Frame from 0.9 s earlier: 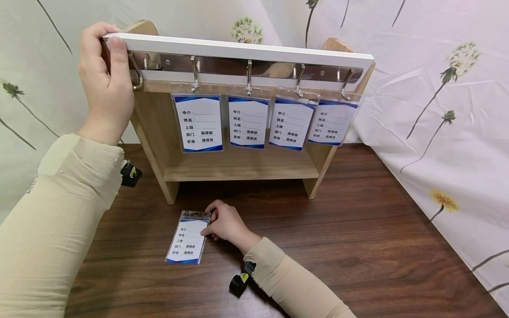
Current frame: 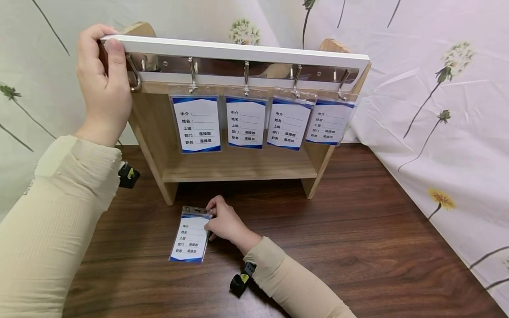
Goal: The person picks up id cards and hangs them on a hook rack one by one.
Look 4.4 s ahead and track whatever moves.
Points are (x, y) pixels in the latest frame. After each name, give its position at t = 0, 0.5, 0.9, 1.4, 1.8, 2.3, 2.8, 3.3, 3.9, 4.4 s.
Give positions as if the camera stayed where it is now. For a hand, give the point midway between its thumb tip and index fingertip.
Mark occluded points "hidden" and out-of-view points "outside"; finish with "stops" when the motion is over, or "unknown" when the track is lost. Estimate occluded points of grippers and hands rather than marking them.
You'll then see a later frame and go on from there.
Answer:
blue and white ID card in clear sleeve: (190, 236) (191, 235) (190, 227) (183, 209) (180, 198) (171, 178) (162, 155) (157, 133) (152, 123) (148, 122)
right hand: (196, 218) (187, 212) (184, 203) (179, 188) (174, 174) (164, 154) (151, 128) (145, 106) (140, 94) (132, 92)

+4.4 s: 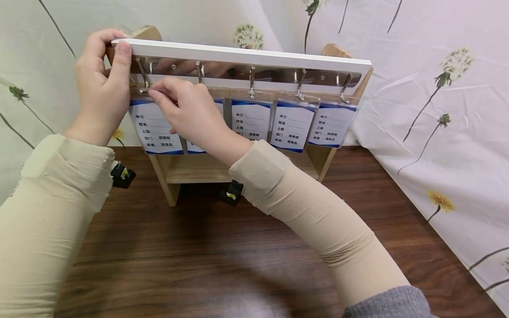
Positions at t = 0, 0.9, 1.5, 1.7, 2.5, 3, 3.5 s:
right hand: (140, 94) (137, 91) (141, 89) (143, 88) (146, 88) (153, 92) (163, 104)

